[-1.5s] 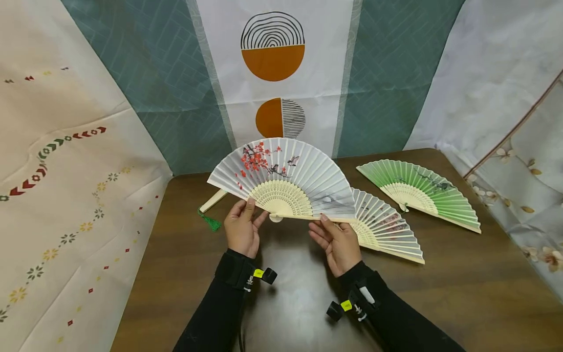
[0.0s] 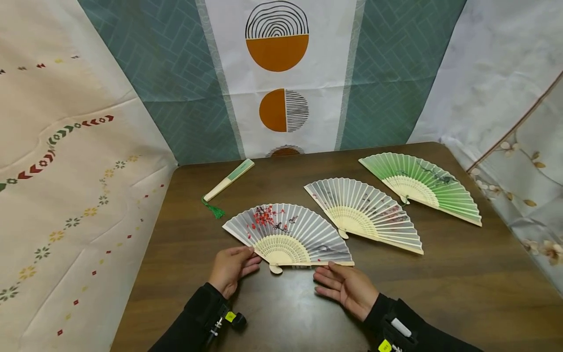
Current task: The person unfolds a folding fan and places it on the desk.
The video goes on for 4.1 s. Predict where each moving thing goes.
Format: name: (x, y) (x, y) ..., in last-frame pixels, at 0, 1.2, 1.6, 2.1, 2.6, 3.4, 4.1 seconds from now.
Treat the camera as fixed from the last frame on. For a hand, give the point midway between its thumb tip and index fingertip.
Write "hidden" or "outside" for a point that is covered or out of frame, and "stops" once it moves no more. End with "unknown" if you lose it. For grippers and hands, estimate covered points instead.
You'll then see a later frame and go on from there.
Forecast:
green folding fan with green tassel: (229, 180) (229, 180) (229, 180) (230, 179) (233, 179) (225, 183) (238, 170)
left hand: (250, 249) (225, 201) (224, 173) (222, 190) (222, 196) (217, 204) (235, 192)
right hand: (321, 264) (326, 238) (312, 193) (304, 193) stops

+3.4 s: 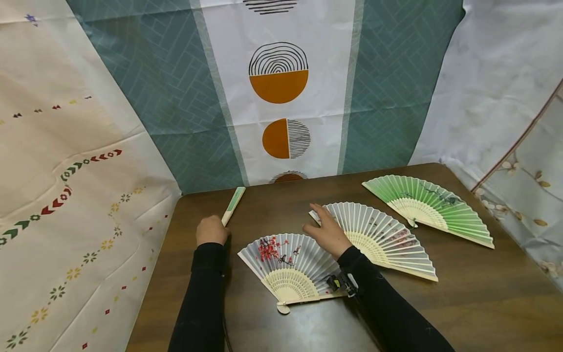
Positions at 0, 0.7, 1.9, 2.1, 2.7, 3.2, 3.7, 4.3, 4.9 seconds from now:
green folding fan with green tassel: (230, 209) (244, 197) (305, 207) (303, 210) (304, 213) (304, 208) (304, 200) (304, 194) (303, 186)
left hand: (221, 230) (239, 217) (295, 205) (295, 204) (300, 210) (296, 210) (284, 206) (278, 202) (270, 199)
right hand: (305, 215) (305, 214) (301, 213) (299, 216) (304, 211) (310, 209) (321, 202) (325, 200) (327, 198)

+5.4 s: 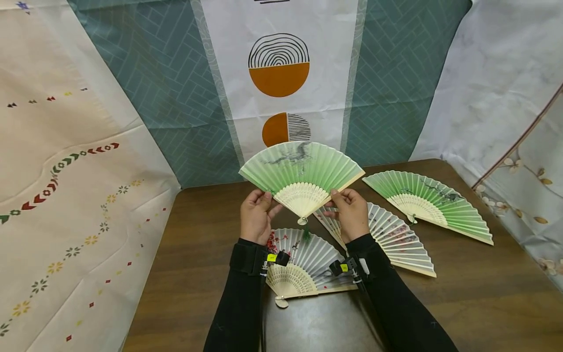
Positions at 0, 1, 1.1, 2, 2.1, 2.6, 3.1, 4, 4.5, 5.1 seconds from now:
green folding fan with green tassel: (302, 179) (300, 169) (301, 169) (302, 162) (302, 163) (274, 177) (226, 203) (223, 211) stops
left hand: (268, 191) (261, 189) (262, 189) (260, 194) (260, 194) (236, 210) (196, 236) (189, 251) stops
right hand: (330, 192) (334, 190) (335, 190) (339, 189) (338, 189) (307, 192) (257, 204) (249, 206) (252, 202) (258, 201)

